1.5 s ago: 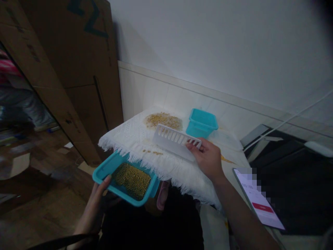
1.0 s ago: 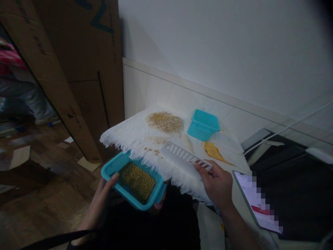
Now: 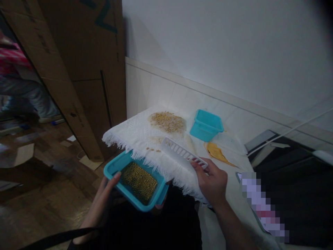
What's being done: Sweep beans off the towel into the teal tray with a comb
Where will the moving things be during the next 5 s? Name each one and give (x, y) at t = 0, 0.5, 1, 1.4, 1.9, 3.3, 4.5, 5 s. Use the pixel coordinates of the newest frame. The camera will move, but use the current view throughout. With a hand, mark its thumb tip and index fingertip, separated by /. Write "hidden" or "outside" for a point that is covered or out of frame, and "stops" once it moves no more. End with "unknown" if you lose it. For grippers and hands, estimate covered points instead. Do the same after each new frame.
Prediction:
white slotted plastic comb: (183, 156) (178, 164) (169, 151) (188, 146) (192, 147) (189, 150) (185, 151) (181, 152)
small batch of yellow beans: (154, 150) (149, 150) (150, 149) (157, 146) (165, 143) (164, 144) (162, 148) (161, 152)
right hand: (193, 160)/(191, 161) (190, 165)/(188, 166) (178, 156)/(176, 157) (196, 152)/(196, 151) (202, 153)/(201, 153) (199, 156)/(199, 157) (194, 156)/(193, 156) (189, 157)/(189, 158)

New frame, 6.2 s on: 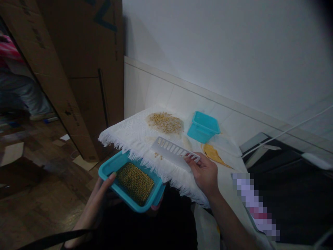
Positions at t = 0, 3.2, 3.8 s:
white slotted plastic comb: (175, 153) (169, 144) (167, 145)
right hand: (185, 156)/(184, 157) (178, 145)/(179, 146) (175, 147)/(177, 148)

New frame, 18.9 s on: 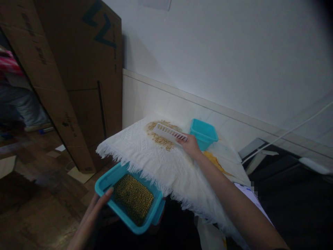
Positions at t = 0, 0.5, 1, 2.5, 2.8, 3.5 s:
white slotted plastic comb: (170, 134) (163, 142) (161, 146) (164, 151) (163, 149) (160, 148)
small batch of yellow beans: (163, 142) (162, 149) (160, 151) (160, 156) stops
right hand: (175, 139)/(173, 136) (170, 146)/(166, 141) (168, 150)/(163, 146) (172, 157)/(166, 152) (170, 156)/(164, 150) (167, 153)/(161, 148)

